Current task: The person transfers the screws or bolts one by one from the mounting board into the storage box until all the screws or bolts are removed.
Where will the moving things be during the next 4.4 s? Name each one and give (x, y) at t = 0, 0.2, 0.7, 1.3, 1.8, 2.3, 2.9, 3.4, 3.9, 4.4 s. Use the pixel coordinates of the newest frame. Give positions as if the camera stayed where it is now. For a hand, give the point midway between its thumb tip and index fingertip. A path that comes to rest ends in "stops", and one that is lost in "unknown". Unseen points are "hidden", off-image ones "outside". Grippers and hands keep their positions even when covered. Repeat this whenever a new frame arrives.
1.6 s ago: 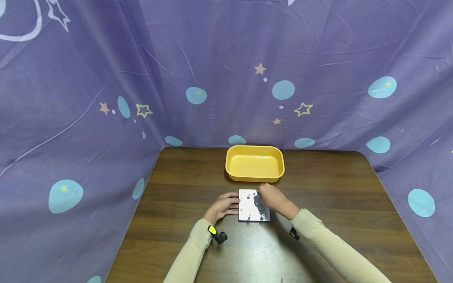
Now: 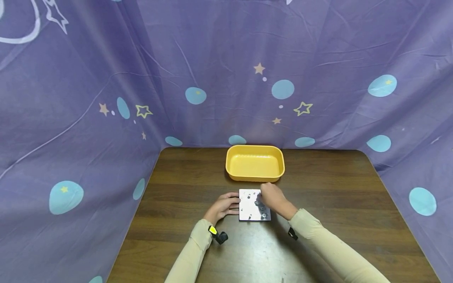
long silver bolt: hidden hidden hidden hidden hidden (260, 193) (265, 179) (268, 158) (269, 161) (270, 164)
right hand: (257, 197) (257, 197) (257, 197) (258, 196) (256, 195) (255, 193) (259, 177) (263, 156) stops

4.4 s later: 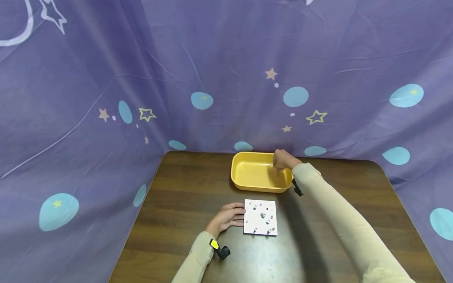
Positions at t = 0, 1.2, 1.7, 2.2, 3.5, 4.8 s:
right hand: (271, 168) (271, 169) (257, 176) (259, 211) (254, 213) (254, 211)

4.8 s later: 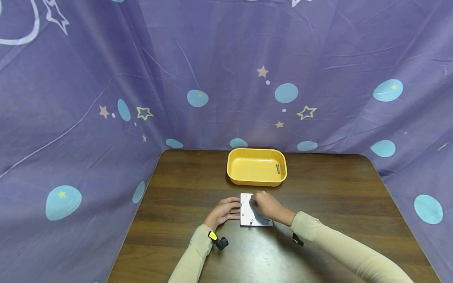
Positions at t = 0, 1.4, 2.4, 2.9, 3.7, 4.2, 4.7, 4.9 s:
thick silver bolt: (256, 204) (256, 205) (257, 205) (263, 181) (268, 165) (267, 169) (269, 170) (274, 170)
right hand: (249, 204) (255, 206) (255, 208) (259, 179) (263, 161) stops

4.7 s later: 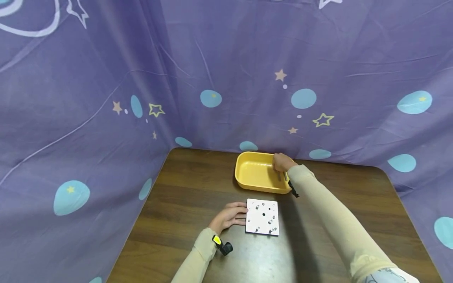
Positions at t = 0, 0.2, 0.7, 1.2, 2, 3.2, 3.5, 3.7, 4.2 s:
right hand: (271, 170) (272, 168) (265, 170) (262, 205) (268, 222) stops

